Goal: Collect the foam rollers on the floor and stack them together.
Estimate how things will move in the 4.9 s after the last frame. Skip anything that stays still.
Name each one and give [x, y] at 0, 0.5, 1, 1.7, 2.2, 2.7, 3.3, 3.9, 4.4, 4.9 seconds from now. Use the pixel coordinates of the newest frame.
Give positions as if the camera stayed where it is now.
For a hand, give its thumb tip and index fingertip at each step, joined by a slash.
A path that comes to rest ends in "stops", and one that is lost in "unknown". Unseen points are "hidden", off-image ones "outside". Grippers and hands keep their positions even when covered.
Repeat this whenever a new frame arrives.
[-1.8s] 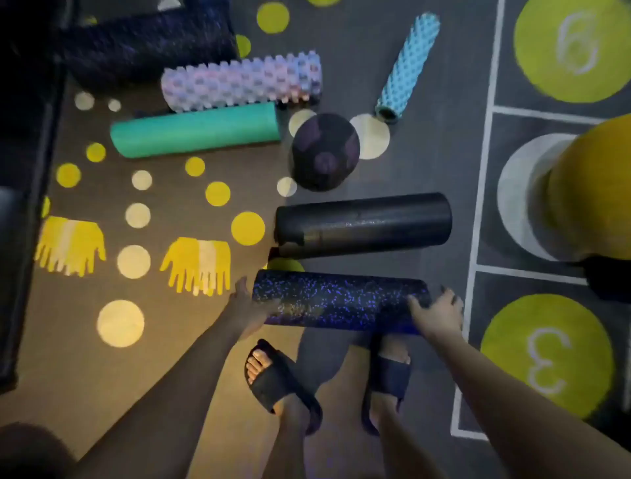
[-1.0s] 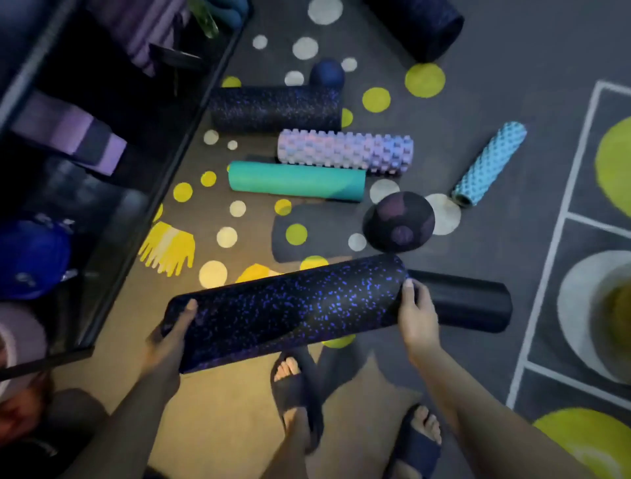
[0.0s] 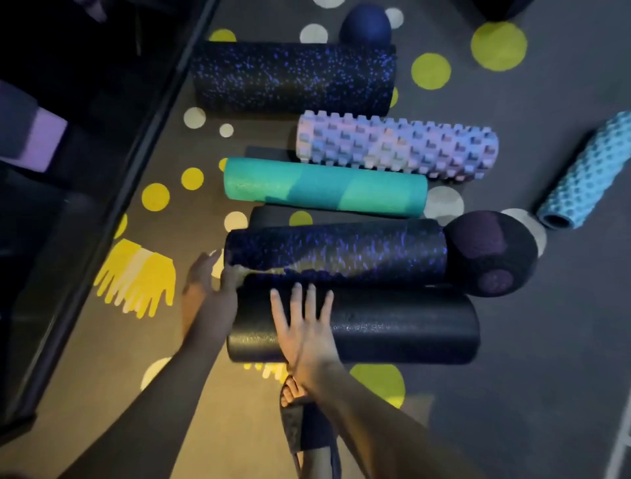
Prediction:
black foam roller with blue speckles: [335, 253] [327, 232] [301, 260] stops
smooth black foam roller: [353, 324] [332, 304] [311, 311] hidden hidden hidden hidden [284, 332] stops
small light blue textured foam roller: [592, 170] [592, 170] [592, 170] [594, 175] [460, 104] [466, 104] stops
black foam roller with blue speckles: outside outside outside outside outside outside outside outside outside [407, 13]
left hand: [225, 267]/[217, 253] [298, 317]/[276, 267] [276, 286]/[255, 254] [400, 104]/[381, 42] [412, 93]/[406, 62] outside outside outside outside outside
right hand: [285, 350]/[285, 291] [363, 269]/[385, 227] [437, 234]/[437, 222] [554, 195]/[591, 208] [499, 127]/[516, 86] outside outside outside outside outside

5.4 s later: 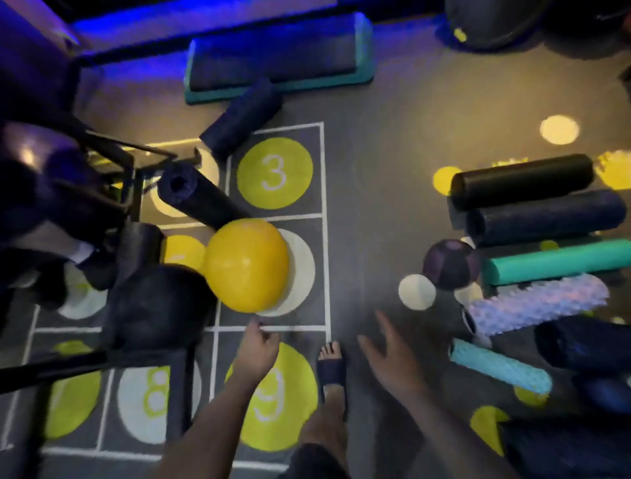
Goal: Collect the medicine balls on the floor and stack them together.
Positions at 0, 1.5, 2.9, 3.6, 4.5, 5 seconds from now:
yellow medicine ball: [247, 265] [398, 186] stops
black foam roller with blue speckles: [200, 198] [200, 198] [187, 175] [171, 119] [163, 132] [165, 75]
black foam roller with blue speckles: [242, 119] [242, 119] [242, 119] [242, 119] [238, 95] [249, 27]
left hand: [274, 335]/[270, 329] [374, 197]/[370, 179] [188, 141]/[161, 142] [174, 85]/[151, 86] [166, 100]/[135, 95] [151, 29]/[139, 12]
right hand: [360, 337]/[377, 312] [387, 177]/[414, 159] [226, 132]/[236, 122] [226, 102]/[222, 80] [200, 105]/[194, 102] [202, 8]/outside

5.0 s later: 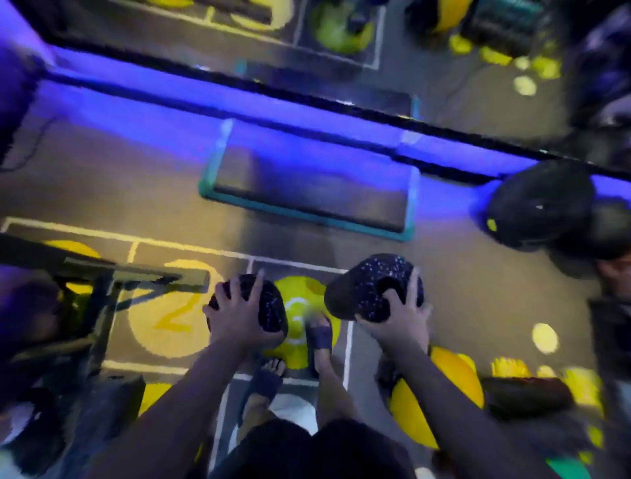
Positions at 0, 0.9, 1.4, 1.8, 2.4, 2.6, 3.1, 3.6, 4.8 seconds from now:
black foam roller with blue speckles: [251, 308] outside outside outside [422, 251] stops
black foam roller with blue speckles: [375, 289] outside outside outside stops
black foam roller with blue speckles: [113, 410] [113, 410] [113, 410] [113, 410] [113, 410] [113, 410] [113, 410] [113, 410] [101, 429]
left hand: [288, 335]/[260, 271] outside outside outside outside outside outside outside outside
right hand: [358, 318]/[383, 302] outside outside outside outside outside outside outside outside/[139, 458]

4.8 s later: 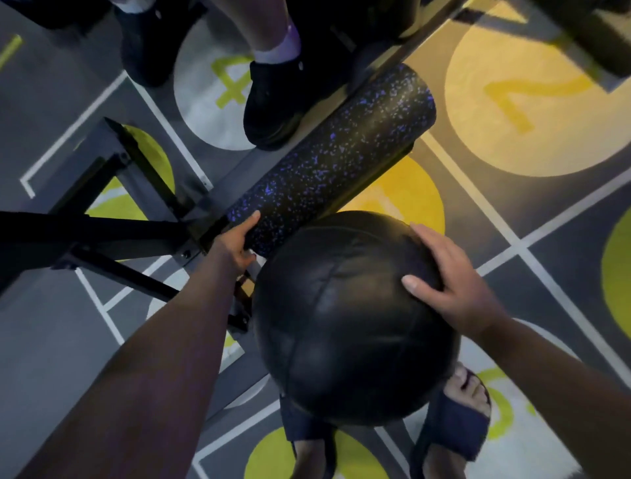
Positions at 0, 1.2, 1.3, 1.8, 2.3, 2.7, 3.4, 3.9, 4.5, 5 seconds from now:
black foam roller with blue speckles: [327, 163] outside outside outside hidden outside outside stops
black Mountsea medicine ball: [355, 316] [475, 412] [494, 423] [500, 465] [500, 465] [500, 465] [464, 471] outside outside outside
left hand: [267, 214]/[264, 222] outside outside unknown
right hand: [405, 275]/[411, 227] outside outside unknown

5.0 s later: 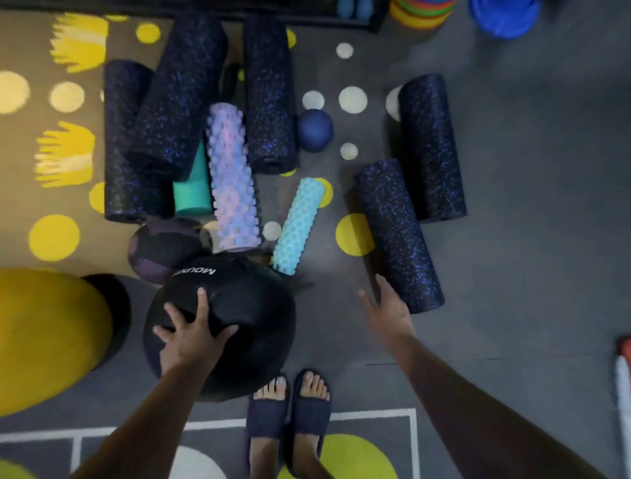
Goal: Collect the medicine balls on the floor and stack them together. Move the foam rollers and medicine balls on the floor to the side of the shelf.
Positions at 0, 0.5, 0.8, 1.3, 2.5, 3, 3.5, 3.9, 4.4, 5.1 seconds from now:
black foam roller with blue speckles: [432, 147] [432, 147] [432, 147] [442, 144] [395, 173] stops
black foam roller with blue speckles: [399, 235] [401, 232] [389, 229] [329, 212] [321, 205] stops
left hand: [236, 323]/[198, 290] [339, 278]/[323, 255] [420, 261]/[411, 238] [400, 258]/[380, 226] [296, 334]/[295, 311] unknown
right hand: [361, 293]/[378, 277] [430, 279]/[454, 275] [422, 251]/[430, 253] [461, 204]/[479, 190] [383, 275]/[402, 210] unknown

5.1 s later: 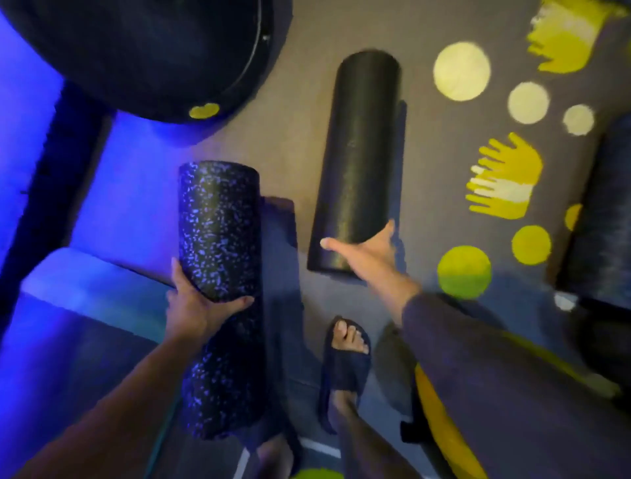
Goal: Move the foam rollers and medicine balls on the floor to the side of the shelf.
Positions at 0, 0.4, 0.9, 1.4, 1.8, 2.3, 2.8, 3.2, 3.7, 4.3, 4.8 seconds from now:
smooth black foam roller: [355, 163] outside outside outside outside outside outside outside hidden hidden hidden
black foam roller with blue speckles: [222, 296] [597, 54] outside outside outside outside outside outside hidden hidden hidden
left hand: [256, 298]/[175, 258] outside unknown
right hand: [318, 239]/[389, 222] outside outside outside outside outside outside outside outside outside outside

